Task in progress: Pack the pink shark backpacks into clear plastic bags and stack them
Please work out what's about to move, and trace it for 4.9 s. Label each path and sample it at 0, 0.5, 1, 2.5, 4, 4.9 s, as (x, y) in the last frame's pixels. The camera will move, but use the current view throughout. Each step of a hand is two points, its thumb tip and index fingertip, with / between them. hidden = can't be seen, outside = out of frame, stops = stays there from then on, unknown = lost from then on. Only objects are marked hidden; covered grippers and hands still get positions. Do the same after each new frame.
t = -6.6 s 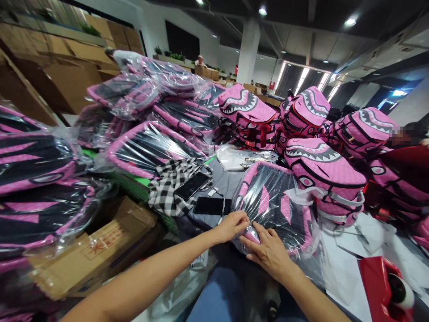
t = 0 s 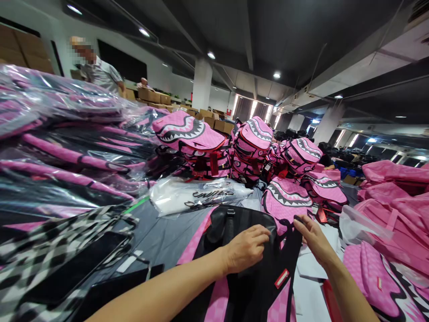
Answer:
pink shark backpack: (238, 268) (234, 270) (232, 265) (221, 270) (220, 261) (209, 239)
right hand: (290, 219)/(291, 222) (287, 217)/(289, 220) (250, 216)/(253, 211) (240, 211)/(241, 210) (240, 232)/(235, 221) (218, 192)/(217, 194)

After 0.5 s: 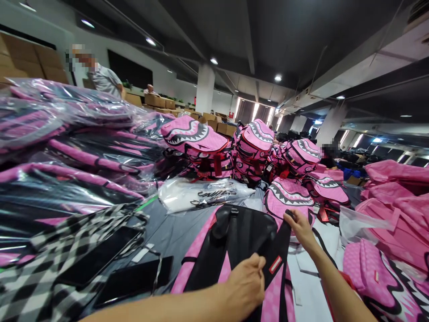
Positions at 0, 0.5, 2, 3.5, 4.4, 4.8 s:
pink shark backpack: (236, 261) (234, 257) (224, 264) (223, 254) (213, 235) (218, 234)
right hand: (285, 213)/(287, 216) (251, 213)/(254, 209) (242, 210)/(243, 209) (242, 227)/(237, 218) (221, 191)/(220, 194) (228, 192)/(226, 191)

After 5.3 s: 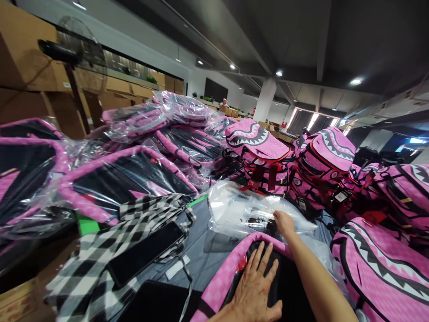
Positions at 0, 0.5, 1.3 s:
pink shark backpack: (258, 286) (257, 281) (277, 297)
clear plastic bag: (251, 215) (253, 215) (272, 239)
right hand: (276, 217)/(272, 214) (278, 221)/(273, 215) (301, 310)/(296, 307)

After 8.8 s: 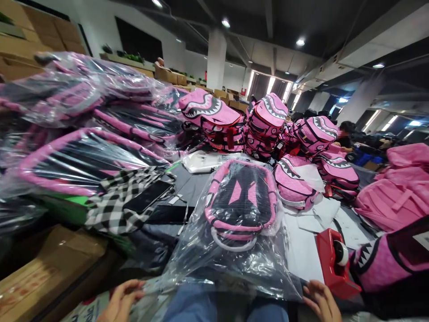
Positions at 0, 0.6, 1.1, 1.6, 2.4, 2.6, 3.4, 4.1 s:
clear plastic bag: (235, 231) (239, 227) (237, 213) (238, 209) stops
left hand: (140, 283)/(145, 282) (168, 245)/(172, 235) (169, 241)/(162, 254) (197, 220)/(192, 210) (231, 223)/(226, 232) stops
right hand: (312, 284)/(308, 280) (300, 257)/(299, 252) (303, 254)/(302, 260) (293, 235)/(290, 239) (296, 231)/(294, 238) (339, 260)/(342, 262) (360, 291)/(362, 307) (250, 224)/(252, 219)

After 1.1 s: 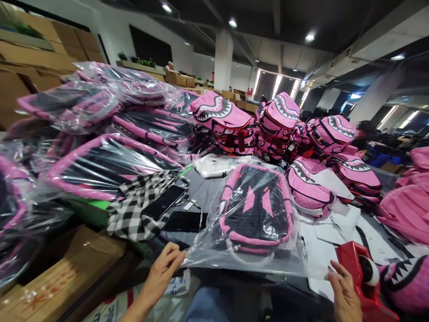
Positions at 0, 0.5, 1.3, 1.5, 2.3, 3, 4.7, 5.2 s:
left hand: (187, 254)/(180, 266) (214, 232)/(208, 220) (248, 234)/(243, 243) (248, 235)/(243, 244) (250, 234)/(241, 243) (249, 233)/(243, 243) (228, 227)/(227, 230) (228, 227)/(226, 231)
right hand: (328, 273)/(326, 278) (315, 250)/(311, 253) (319, 246)/(315, 252) (371, 282)/(373, 283) outside (268, 236)/(270, 231) unknown

